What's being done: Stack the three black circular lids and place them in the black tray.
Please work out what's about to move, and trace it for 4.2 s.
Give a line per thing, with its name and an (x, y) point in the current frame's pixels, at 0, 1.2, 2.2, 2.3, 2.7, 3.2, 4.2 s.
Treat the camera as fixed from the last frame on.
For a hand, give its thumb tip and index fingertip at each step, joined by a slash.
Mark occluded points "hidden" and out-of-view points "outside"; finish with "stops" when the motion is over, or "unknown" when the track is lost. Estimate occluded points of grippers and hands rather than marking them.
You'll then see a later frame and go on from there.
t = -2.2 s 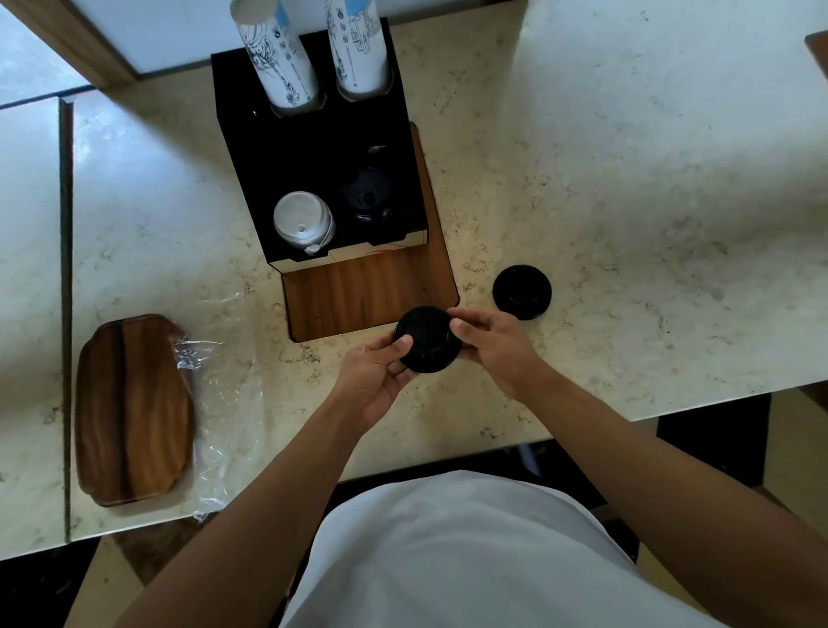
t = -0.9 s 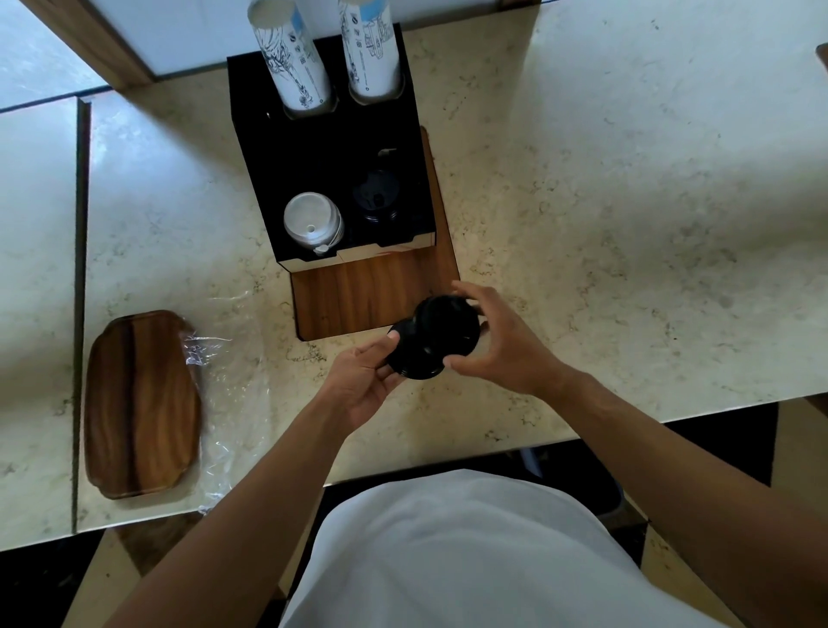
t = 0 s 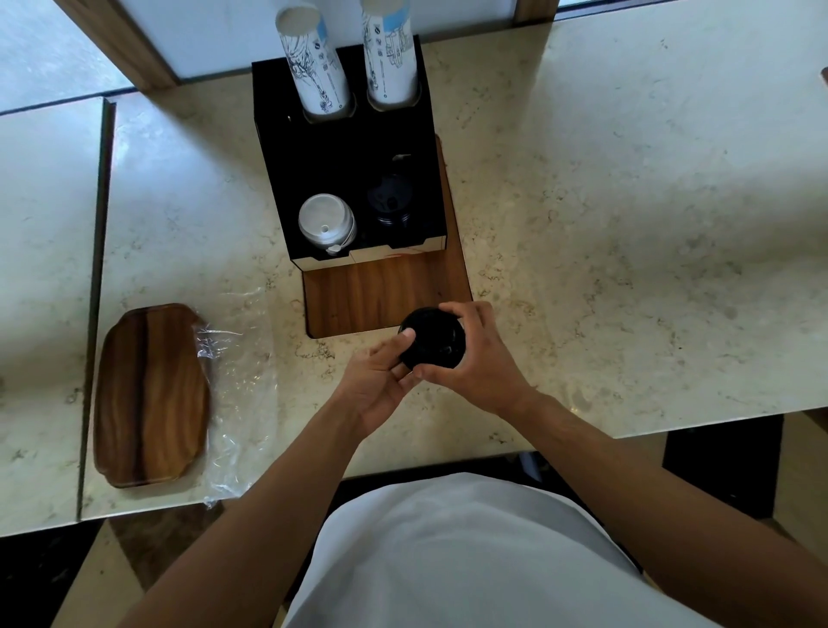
black circular lid: (432, 338) (394, 315) (390, 181) stops
left hand: (411, 332)/(421, 335) (371, 313)/(370, 320) (360, 186)/(357, 186) (358, 188)/(355, 186) (360, 191)/(356, 192) (363, 194)/(370, 203) (367, 195)/(372, 204)
right hand: (415, 370)/(441, 308) (420, 300)/(417, 292) (417, 173)/(423, 173) (414, 173)/(420, 171) (412, 179)/(418, 177) (413, 184)/(415, 187) (423, 197)/(431, 179)

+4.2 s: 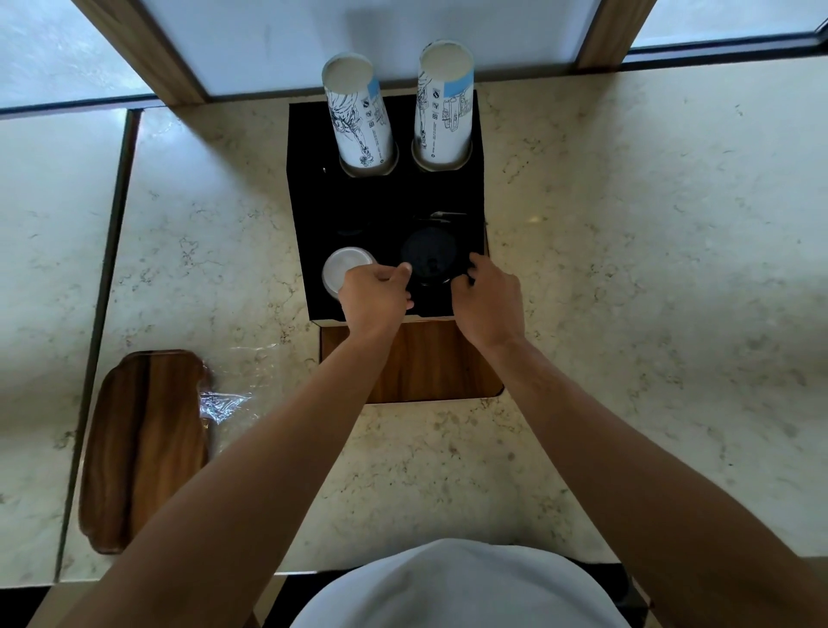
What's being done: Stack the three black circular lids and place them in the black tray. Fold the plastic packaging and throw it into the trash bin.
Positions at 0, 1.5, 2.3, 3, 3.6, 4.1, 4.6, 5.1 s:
clear plastic packaging: (239, 404) (239, 404) (281, 439) (345, 438) (382, 413) (383, 402) (397, 445) (404, 447)
left hand: (401, 264)/(406, 274) (208, 490)/(205, 463) (228, 479)/(219, 460) (295, 460)/(297, 466) (333, 469)/(340, 451) (333, 459)/(351, 448) (324, 456)/(348, 458) (369, 486)/(378, 469)
right hand: (464, 274)/(473, 251) (314, 466)/(314, 471) (272, 456)/(277, 460) (353, 453)/(354, 453) (418, 459)/(406, 450) (414, 466)/(397, 443) (437, 436)/(419, 461) (410, 465)/(425, 403)

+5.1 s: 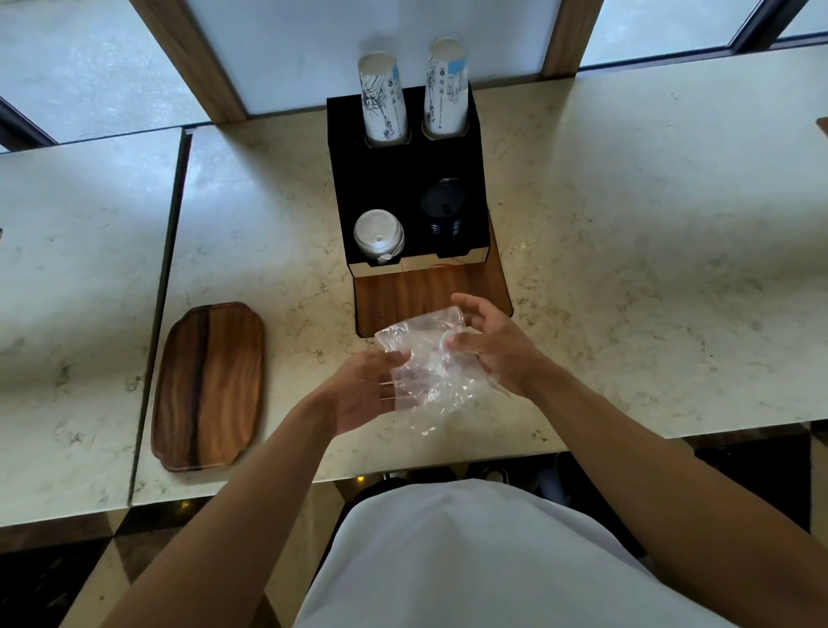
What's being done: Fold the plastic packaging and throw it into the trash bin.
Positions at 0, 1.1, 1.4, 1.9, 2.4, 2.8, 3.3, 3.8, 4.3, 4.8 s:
clear plastic packaging: (433, 365) (421, 343) (421, 350) (426, 350) (423, 347) (433, 357) (431, 360) (420, 346) (414, 345) (421, 352)
left hand: (413, 362)/(416, 363) (406, 357)/(401, 327) (407, 367)/(398, 327) (396, 354)/(394, 337) (404, 364)/(394, 324) (400, 361)/(403, 350) (411, 381)/(408, 358) (415, 352)/(410, 357) (411, 350)/(413, 352) (401, 362)/(408, 340)
right hand: (445, 340)/(452, 303) (444, 347)/(438, 324) (448, 365)/(444, 315) (459, 341)/(446, 316) (453, 353)/(443, 316) (454, 351)/(440, 319) (445, 334)/(441, 336) (433, 324)/(457, 307) (413, 347)/(432, 325) (435, 353)/(456, 336)

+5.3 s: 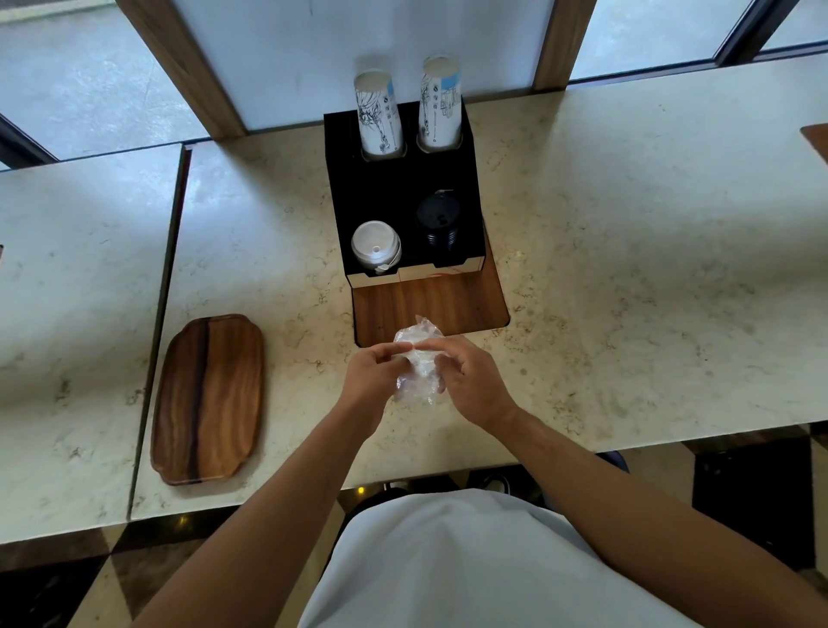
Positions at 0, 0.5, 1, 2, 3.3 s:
clear plastic packaging: (419, 360) (424, 362) (428, 375) (499, 398) (647, 527)
left hand: (407, 366)/(412, 350) (419, 386)/(409, 346) (410, 367)/(409, 368) (489, 406)/(485, 401) (628, 520)/(624, 511)
right hand: (444, 356)/(420, 340) (439, 382)/(434, 324) (440, 368)/(442, 363) (505, 409)/(513, 397) (650, 541)/(651, 549)

